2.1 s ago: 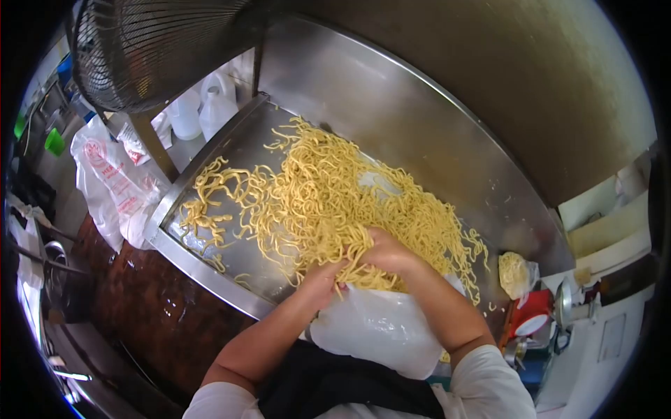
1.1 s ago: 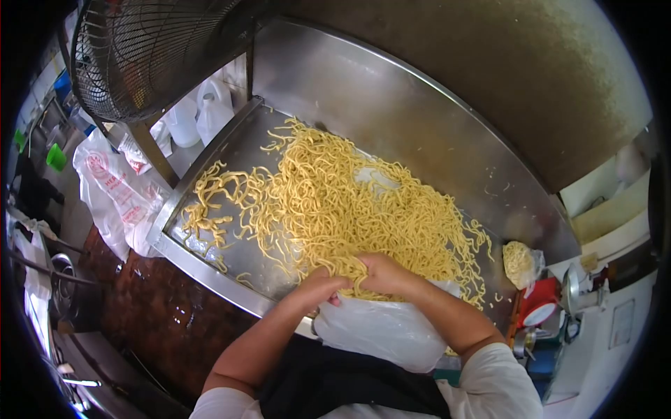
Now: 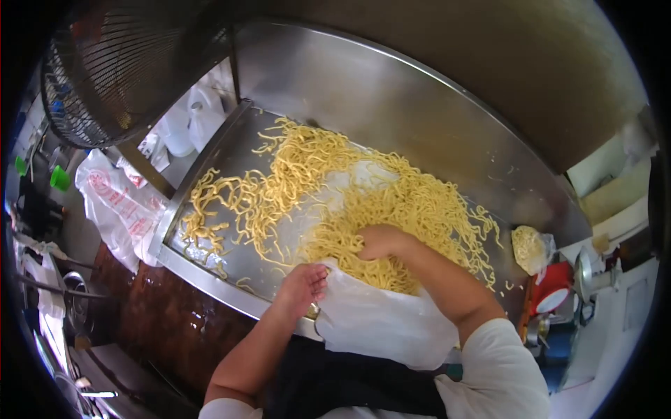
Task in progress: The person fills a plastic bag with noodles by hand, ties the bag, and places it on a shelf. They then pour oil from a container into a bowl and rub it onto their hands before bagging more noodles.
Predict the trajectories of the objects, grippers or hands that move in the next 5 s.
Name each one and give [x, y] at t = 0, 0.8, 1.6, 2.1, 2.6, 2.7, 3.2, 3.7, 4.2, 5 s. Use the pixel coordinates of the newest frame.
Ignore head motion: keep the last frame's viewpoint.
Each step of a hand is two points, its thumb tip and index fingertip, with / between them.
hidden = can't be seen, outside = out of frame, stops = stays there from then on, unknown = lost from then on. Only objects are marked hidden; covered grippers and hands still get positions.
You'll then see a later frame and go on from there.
white translucent plastic bag: [382, 323] [387, 319] [381, 320] [379, 320] [364, 325] [364, 318] [365, 309] [331, 324] [328, 321] [326, 304]
bunch of yellow noodles: [367, 243] [372, 253] [409, 258] [376, 265] [429, 285] [432, 281] [402, 290] [352, 277] [334, 291] [377, 278]
left hand: [317, 265]/[321, 267] [326, 275]/[327, 279] [358, 247]/[368, 244] [353, 258]/[363, 261] [406, 277]/[407, 228] [413, 276]/[415, 243] [399, 298]/[399, 279] [301, 305]/[300, 286] [284, 271]/[282, 252] [386, 304]/[387, 259]
right hand: [360, 256]/[359, 242] [402, 249]/[394, 218] [382, 316]/[357, 293] [404, 256]/[400, 243] [324, 324]/[310, 308] [368, 326]/[358, 317] [446, 276]/[451, 270] [453, 254]/[452, 239] [382, 299]/[380, 281] [306, 298]/[304, 288]

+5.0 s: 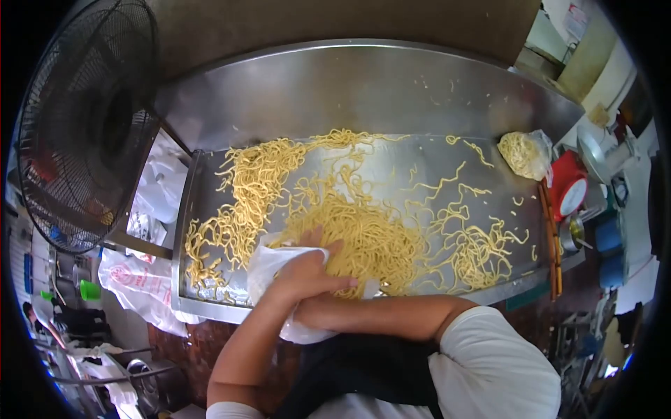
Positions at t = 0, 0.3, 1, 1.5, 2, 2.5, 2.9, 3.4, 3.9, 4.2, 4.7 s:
white translucent plastic bag: [294, 293] [306, 286] [309, 310] [304, 309] [309, 320] [289, 308] [292, 295] [270, 315] [263, 297] [275, 294] [275, 310]
bunch of yellow noodles: [356, 251] [367, 247] [303, 269] [302, 267] [338, 270] [289, 288] [302, 294] [269, 286] [266, 285] [278, 284] [266, 285]
left hand: [351, 275]/[339, 232] [353, 247]/[342, 224] [253, 299]/[259, 274] [246, 309]/[248, 288] [281, 266]/[296, 239] [182, 305]/[206, 281] [172, 347]/[202, 297] [191, 317]/[210, 248] [145, 309]/[176, 271] [157, 311]/[195, 253] [250, 276]/[250, 258]
right hand: [289, 295]/[286, 286] [310, 289]/[302, 277] [335, 232]/[328, 214] [339, 209]/[335, 190] [275, 290]/[272, 276] [258, 264]/[268, 251] [367, 282]/[367, 267] [247, 267]/[241, 252] [276, 242]/[281, 230] [344, 287]/[337, 256] [242, 265]/[232, 250]

